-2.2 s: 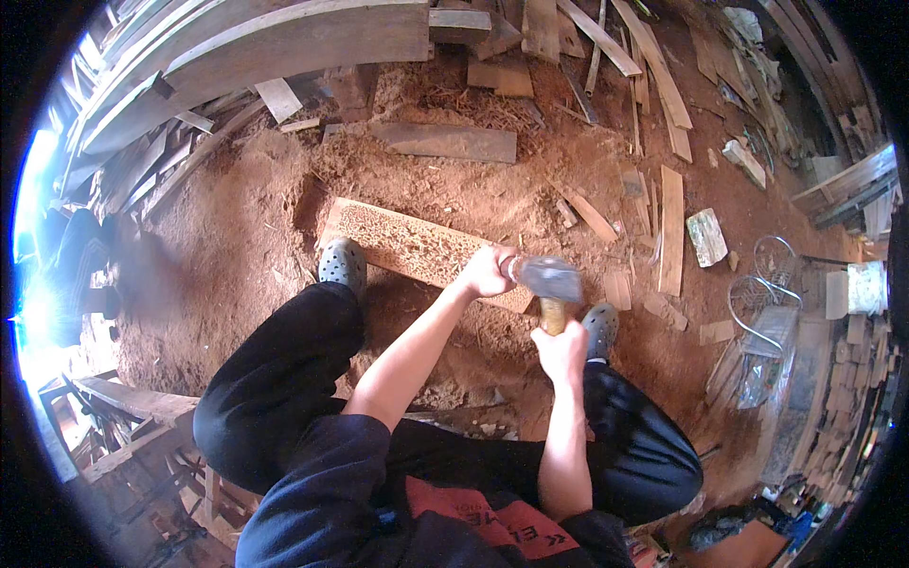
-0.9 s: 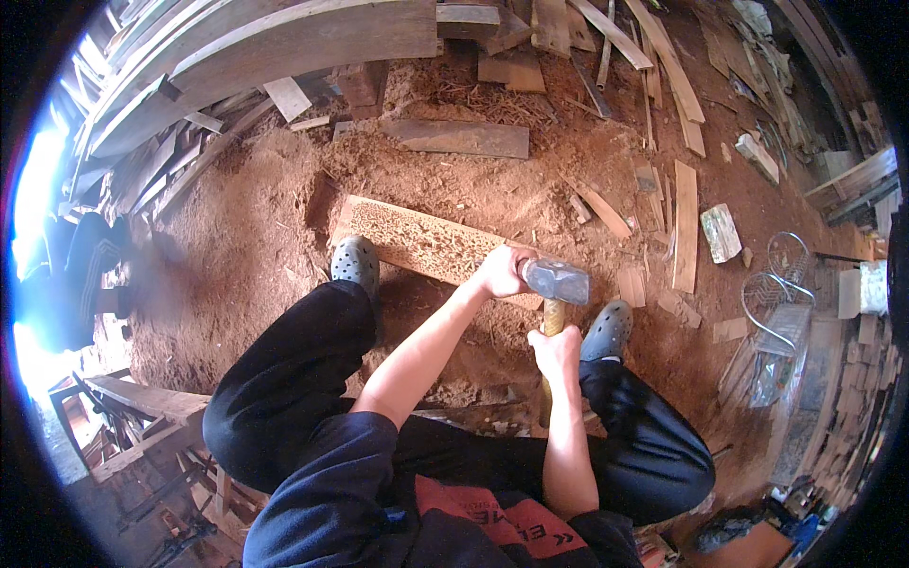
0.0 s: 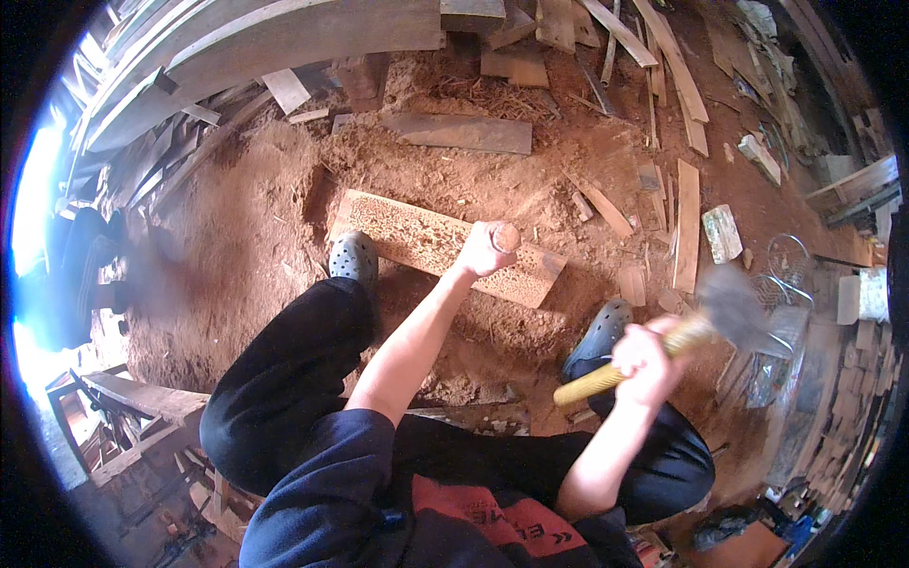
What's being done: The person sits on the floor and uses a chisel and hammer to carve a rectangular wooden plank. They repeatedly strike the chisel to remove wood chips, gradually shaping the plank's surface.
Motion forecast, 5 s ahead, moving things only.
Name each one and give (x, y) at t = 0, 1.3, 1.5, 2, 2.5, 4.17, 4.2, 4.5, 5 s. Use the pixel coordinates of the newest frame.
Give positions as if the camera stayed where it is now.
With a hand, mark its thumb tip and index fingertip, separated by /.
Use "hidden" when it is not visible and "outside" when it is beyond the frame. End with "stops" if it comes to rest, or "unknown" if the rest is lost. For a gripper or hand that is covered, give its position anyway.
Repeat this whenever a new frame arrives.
steel hammer with yellow handle: (682, 337) (569, 310) (565, 315) (539, 323) (539, 324) (537, 327) (537, 327) (566, 314) (547, 305)
wood-handled chisel: (494, 243) (506, 264) (502, 264) (509, 269) (519, 269) (497, 271) (501, 275) (497, 256) (494, 264)
left hand: (517, 259)/(512, 248) (518, 277)/(521, 264) (516, 281)/(519, 266) (529, 278)/(526, 266) (550, 293)/(544, 267) (515, 286)/(514, 272) (516, 289)/(516, 274) (518, 274)/(515, 256) (518, 280)/(518, 265)
right hand: (636, 329)/(653, 333) (542, 325)/(549, 332) (540, 337)/(545, 341) (524, 347)/(528, 351) (526, 346)/(528, 354) (520, 345)/(526, 351) (519, 345)/(526, 351) (540, 333)/(551, 331) (549, 327)/(555, 326)

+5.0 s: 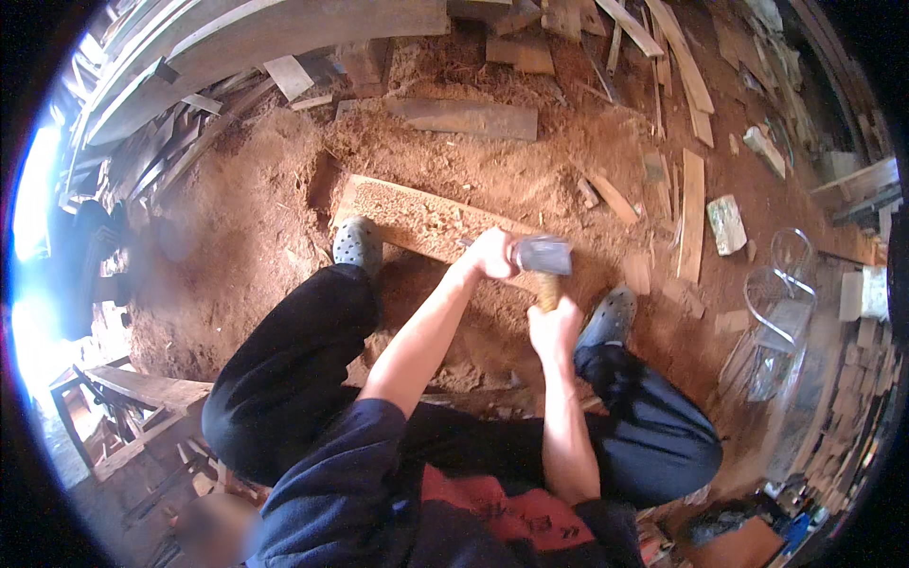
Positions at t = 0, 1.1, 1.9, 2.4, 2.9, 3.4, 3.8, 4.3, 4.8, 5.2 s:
steel hammer with yellow handle: (548, 290) (567, 300) (540, 308) (540, 305) (538, 306) (629, 302) (557, 292) (560, 296) (557, 296) (540, 309)
wood-handled chisel: (494, 250) (490, 253) (500, 254) (489, 214) (506, 251) (511, 251) (508, 251) (507, 252) (504, 253) (459, 222)
left hand: (518, 265)/(518, 251) (506, 267)/(510, 252) (509, 260)/(509, 245) (504, 237)/(507, 218) (514, 270)/(522, 253) (520, 268)/(523, 255) (519, 270)/(524, 255) (518, 268)/(523, 257) (515, 270)/(521, 255) (469, 236)/(472, 225)
right hand: (550, 312)/(557, 311) (541, 315)/(546, 316) (530, 328)/(533, 331) (531, 325)/(534, 328) (517, 313)/(528, 328) (594, 303)/(605, 306) (547, 314)/(556, 314) (546, 315)/(552, 317) (540, 312)/(545, 317) (532, 328)/(533, 334)

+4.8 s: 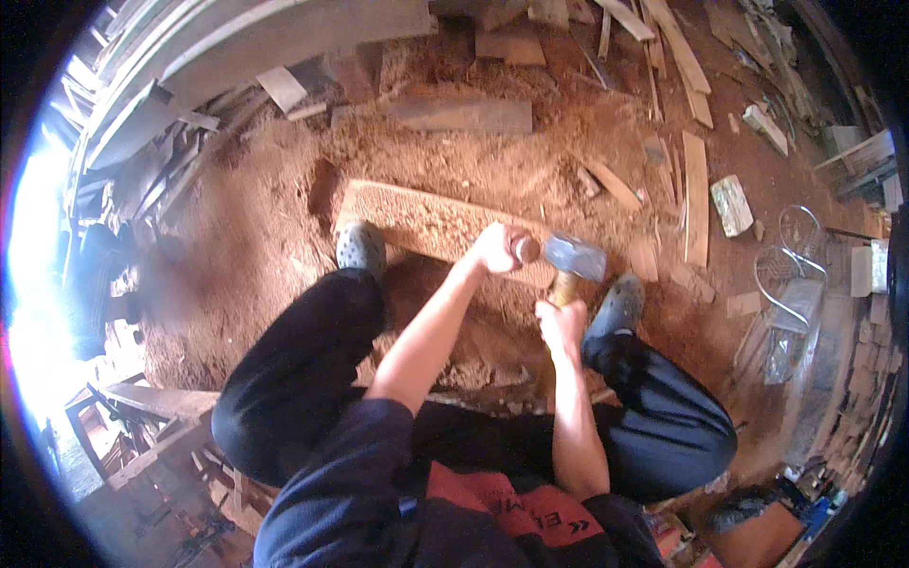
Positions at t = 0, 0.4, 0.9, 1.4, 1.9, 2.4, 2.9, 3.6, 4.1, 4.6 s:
steel hammer with yellow handle: (564, 288) (549, 303) (543, 304) (554, 298) (620, 317) (611, 316) (641, 327) (541, 302) (541, 302) (678, 306)
wood-handled chisel: (508, 247) (462, 219) (448, 203) (504, 237) (509, 240) (507, 241) (501, 243) (403, 214) (496, 233) (510, 241)
left hand: (521, 264)/(526, 248) (473, 232)/(476, 221) (470, 213)/(469, 204) (526, 253)/(524, 238) (522, 256)/(525, 239) (520, 254)/(522, 240) (516, 256)/(521, 242) (406, 218)/(396, 213) (513, 247)/(513, 232) (526, 258)/(527, 242)
right hand: (548, 305)/(553, 310) (542, 322)/(543, 329) (536, 327)/(537, 334) (542, 321)/(549, 322) (582, 304)/(589, 310) (569, 302)/(574, 308) (588, 301)/(595, 306) (526, 323)/(526, 330) (525, 323)/(526, 329) (631, 304)/(647, 304)

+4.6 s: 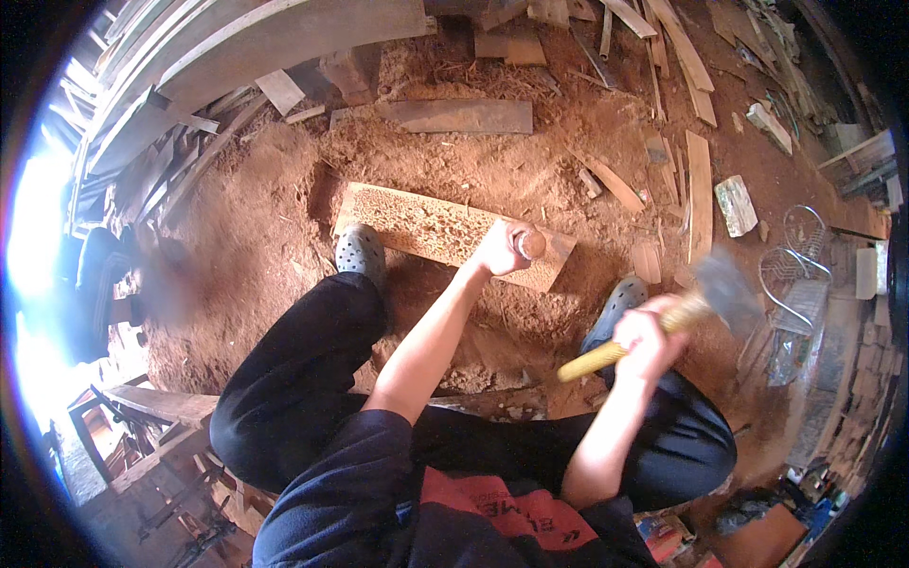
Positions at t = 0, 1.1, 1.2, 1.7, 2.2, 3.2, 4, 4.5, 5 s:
steel hammer with yellow handle: (682, 314) (692, 349) (617, 327) (550, 304) (545, 303) (558, 303) (596, 306) (562, 289) (567, 287)
wood-handled chisel: (513, 244) (507, 251) (509, 250) (491, 240) (512, 241) (510, 268) (519, 246) (510, 247) (509, 250)
left hand: (529, 262)/(530, 245) (523, 264)/(527, 251) (523, 264)/(527, 251) (502, 251)/(507, 237) (523, 257)/(523, 245) (532, 287)/(536, 275) (534, 258)/(536, 243) (525, 263)/(531, 249) (524, 263)/(528, 248)
right hand: (635, 311)/(650, 312) (640, 316)/(653, 321) (581, 308)/(591, 310) (538, 323)/(537, 331) (536, 325)/(536, 332) (538, 319)/(543, 326) (583, 310)/(593, 317) (561, 309)/(570, 311) (555, 303)/(567, 306)

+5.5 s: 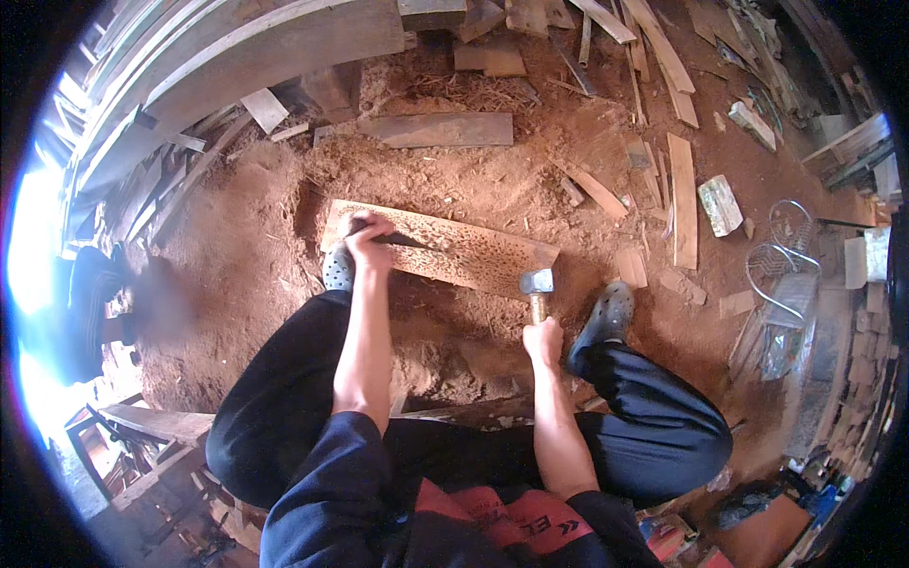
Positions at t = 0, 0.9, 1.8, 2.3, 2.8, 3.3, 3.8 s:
steel hammer with yellow handle: (538, 308) (541, 307) (661, 331) (660, 347) (556, 306) (530, 307) (528, 315)
wood-handled chisel: (379, 233) (503, 264) (492, 261) (496, 265) (490, 259) (415, 210) (512, 274)
left hand: (387, 228)/(377, 222) (513, 276)/(518, 262) (507, 275)/(511, 263) (509, 276)/(515, 264) (497, 276)/(508, 254) (438, 218)/(433, 208) (528, 295)/(538, 278)
right hand: (533, 328)/(538, 328) (528, 319)/(533, 323) (611, 322)/(629, 324) (604, 334)/(622, 335) (529, 323)/(536, 323) (517, 327)/(517, 336) (516, 328)/(519, 336)

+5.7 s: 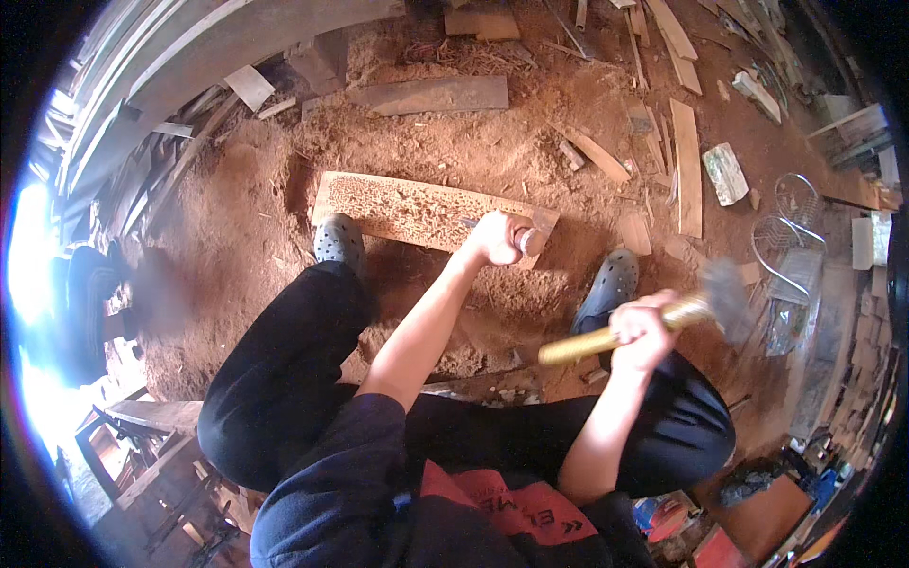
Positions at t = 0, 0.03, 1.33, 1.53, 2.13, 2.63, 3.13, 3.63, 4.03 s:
steel hammer with yellow handle: (675, 317) (685, 324) (537, 280) (538, 280) (537, 280) (537, 279) (538, 296) stops
wood-handled chisel: (506, 234) (507, 235) (390, 173) (448, 183) (494, 222) (511, 237) (515, 246) (528, 249) (519, 250)
left hand: (522, 250)/(528, 237) (522, 250)/(527, 237) (404, 181)/(391, 164) (471, 199)/(464, 183) (506, 238)/(512, 223) (520, 251)/(529, 238) (542, 269)/(547, 252) (551, 274)/(561, 253) (538, 270)/(546, 252)
right hand: (620, 305)/(633, 309) (637, 308)/(650, 316) (527, 298)/(529, 307) (528, 298)/(530, 307) (529, 299)/(530, 306) (527, 295)/(529, 303) (524, 296)/(525, 298) (525, 284)/(523, 282) (527, 294)/(525, 297)

